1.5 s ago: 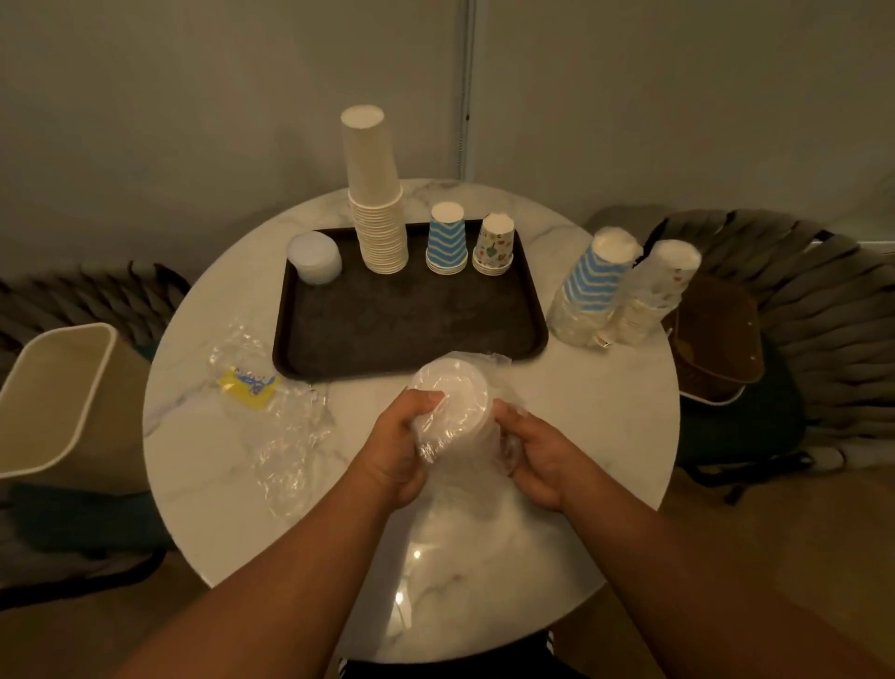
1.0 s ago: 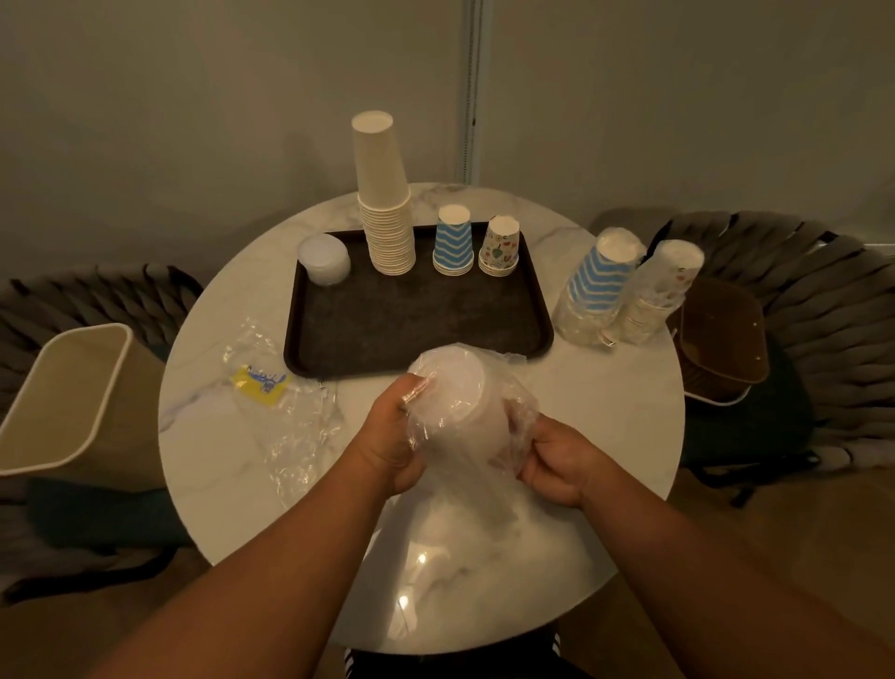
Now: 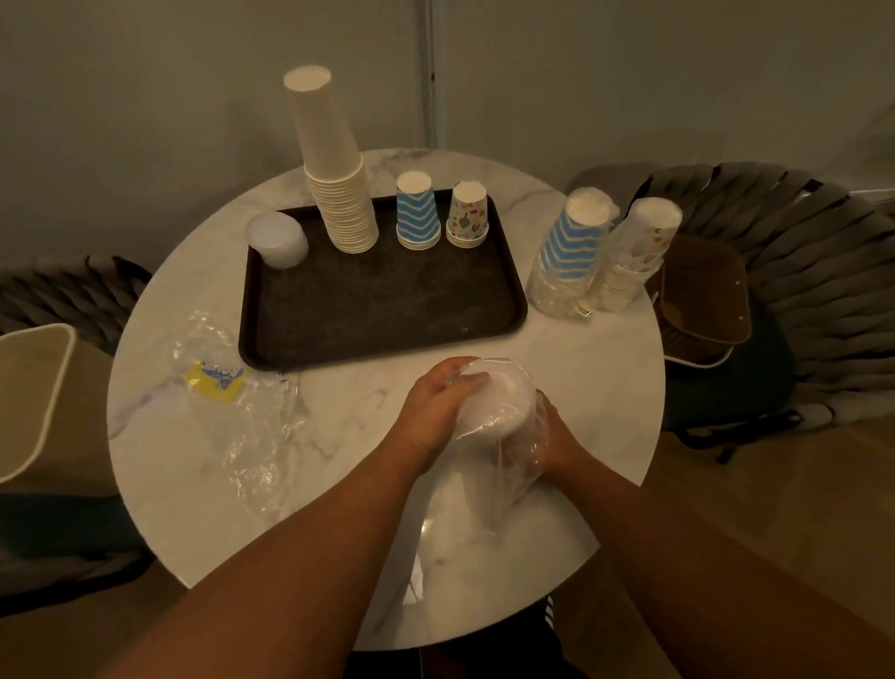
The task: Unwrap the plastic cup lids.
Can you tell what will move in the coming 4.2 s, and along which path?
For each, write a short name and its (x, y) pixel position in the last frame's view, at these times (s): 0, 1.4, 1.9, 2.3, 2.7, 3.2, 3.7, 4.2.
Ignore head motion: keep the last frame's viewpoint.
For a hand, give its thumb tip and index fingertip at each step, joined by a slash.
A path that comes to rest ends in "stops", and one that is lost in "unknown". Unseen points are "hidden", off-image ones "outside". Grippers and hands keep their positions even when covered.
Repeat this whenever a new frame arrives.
clear plastic lid wrapper: (495, 434) (492, 426) (486, 401) (445, 344) (398, 279) (286, 385) (270, 418) (300, 521)
left hand: (482, 374)/(487, 364) (470, 353)/(485, 343) (461, 341)/(473, 314) unknown

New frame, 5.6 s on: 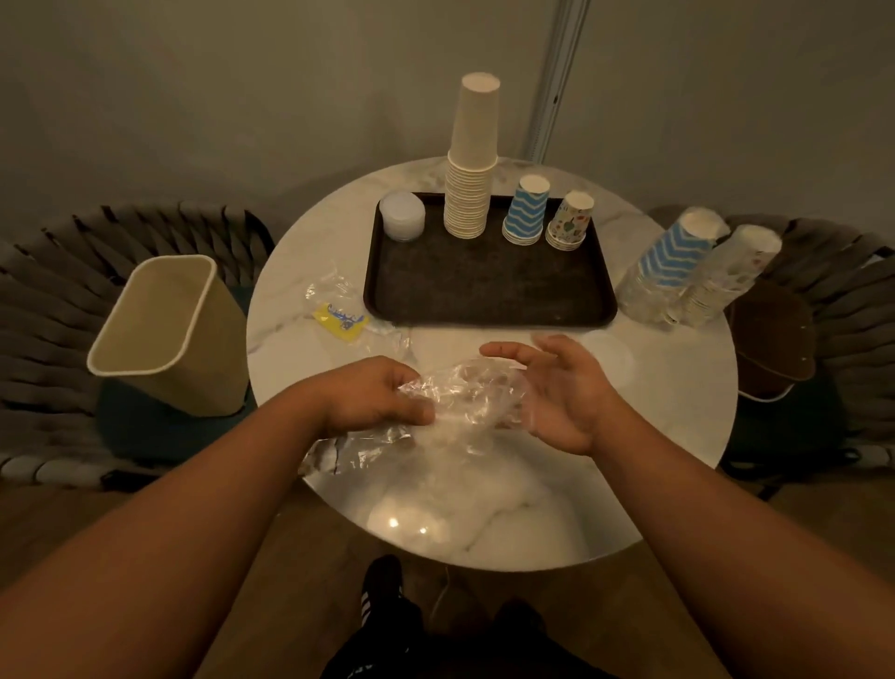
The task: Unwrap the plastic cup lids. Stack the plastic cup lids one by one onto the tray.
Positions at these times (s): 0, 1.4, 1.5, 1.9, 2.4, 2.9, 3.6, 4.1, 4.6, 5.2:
clear plastic lid wrapper: (436, 416) (411, 430) (392, 416) (319, 348) (335, 350) (339, 352) (361, 353) stops
stack of translucent plastic lids: (601, 367) (601, 367) (601, 367) (601, 367) (601, 367) (601, 367) (601, 367) (590, 368) (567, 355) (561, 361)
left hand: (438, 419)/(434, 414) (355, 364)/(366, 372) (333, 368)/(344, 374) (273, 291)/(274, 301) (340, 347)/(348, 319) (345, 355)/(350, 317) (482, 366)/(476, 327) (593, 343)/(590, 335) (564, 330)/(559, 342) (557, 332)/(557, 339)
right hand: (506, 347)/(473, 356) (392, 423)/(386, 409) (388, 414)/(384, 407) (327, 336)/(332, 309) (342, 356)/(352, 333) (350, 364)/(358, 333) (565, 452)/(573, 465) (564, 409)/(582, 356) (536, 380)/(571, 339) (545, 400)/(583, 372)

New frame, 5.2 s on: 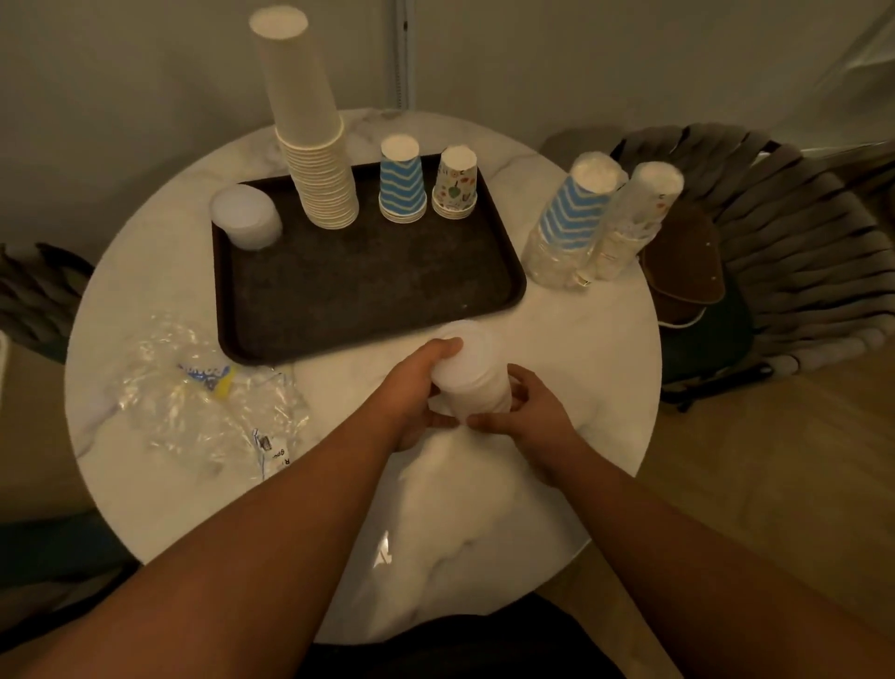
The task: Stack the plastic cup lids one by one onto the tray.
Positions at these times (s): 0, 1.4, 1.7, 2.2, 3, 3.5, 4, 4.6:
stack of translucent plastic lids: (471, 374) (436, 230) (423, 221) (367, 204) (318, 222) (321, 224) (331, 228) (317, 227)
translucent plastic lid: hidden (438, 140) (420, 132) (347, 117) (210, 178) (245, 205) (253, 211) (206, 170)
left hand: (459, 343)/(463, 348) (475, 171)/(447, 40) (444, 180)/(434, 42) (371, 165)/(356, 38) (234, 202)/(204, 142) (258, 224)/(239, 172) (269, 231)/(272, 180) (233, 155)/(221, 149)
right hand: (464, 423)/(502, 368) (399, 261)/(433, 174) (386, 254)/(419, 170) (327, 237)/(360, 161) (282, 254)/(321, 190) (286, 258)/(324, 196) (302, 262)/(334, 200) (286, 260)/(320, 199)

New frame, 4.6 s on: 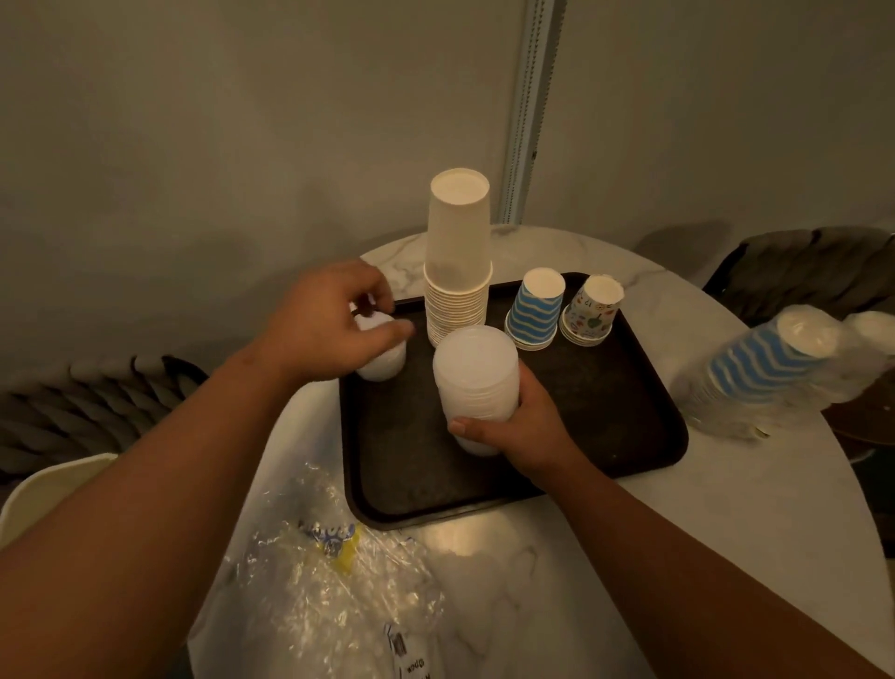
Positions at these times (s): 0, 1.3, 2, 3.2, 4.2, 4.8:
stack of translucent plastic lids: (477, 388) (471, 386) (479, 388) (484, 411) stops
translucent plastic lid: hidden (454, 315) (374, 325) (379, 333) (379, 333) hidden
translucent plastic lid: hidden hidden hidden hidden (495, 384) (358, 325)
left hand: (410, 325)/(390, 311) (469, 358)/(478, 264) (382, 355)/(388, 295) (476, 382)/(468, 326) (514, 426)/(500, 335) (389, 347)/(349, 288)
right hand: (447, 429)/(476, 351) (438, 420)/(467, 341) (447, 426)/(479, 352) (453, 450)/(478, 379) (462, 451)/(482, 388) (462, 450)/(487, 384)

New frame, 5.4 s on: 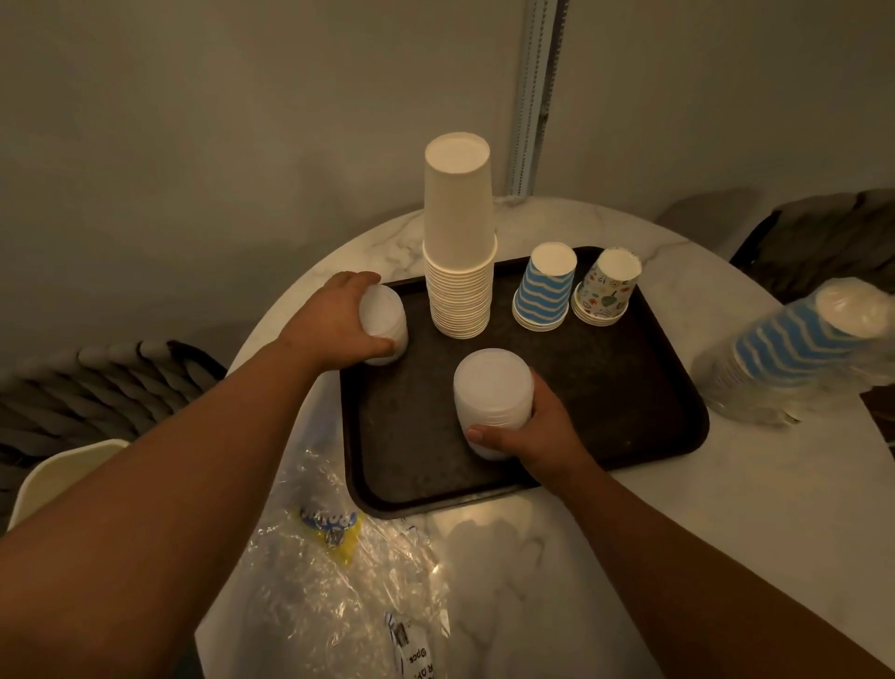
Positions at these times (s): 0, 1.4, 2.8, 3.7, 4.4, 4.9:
translucent plastic lid: hidden (497, 384) (378, 305) (376, 309) hidden hidden
translucent plastic lid: hidden hidden hidden (491, 374) (379, 302) (378, 306)
left hand: (398, 346)/(375, 272) (496, 420)/(519, 336) (398, 332)/(385, 267) (507, 412)/(511, 320) (398, 339)/(393, 267) (390, 339)/(405, 274)

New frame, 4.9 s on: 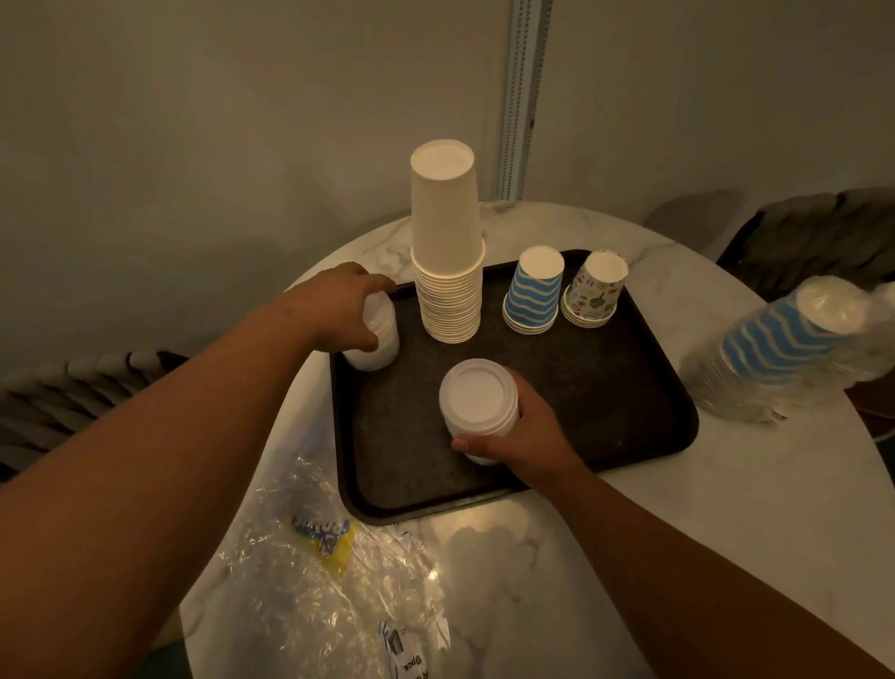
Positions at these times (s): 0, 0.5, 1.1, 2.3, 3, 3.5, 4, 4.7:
translucent plastic lid: hidden hidden (485, 397) (362, 302) (360, 304) (360, 304) hidden hidden
translucent plastic lid: hidden hidden hidden hidden (488, 399) (483, 393) (363, 301) (363, 296)
left hand: (381, 345)/(394, 281) (392, 346)/(380, 266) (505, 433)/(503, 360) (375, 336)/(383, 270) (510, 429)/(504, 365) (502, 422)/(492, 360) (385, 338)/(369, 270) (385, 332)/(378, 261)
right hand: (452, 447)/(477, 372) (454, 448)/(477, 373) (454, 466)/(477, 379) (449, 450)/(475, 378) stops

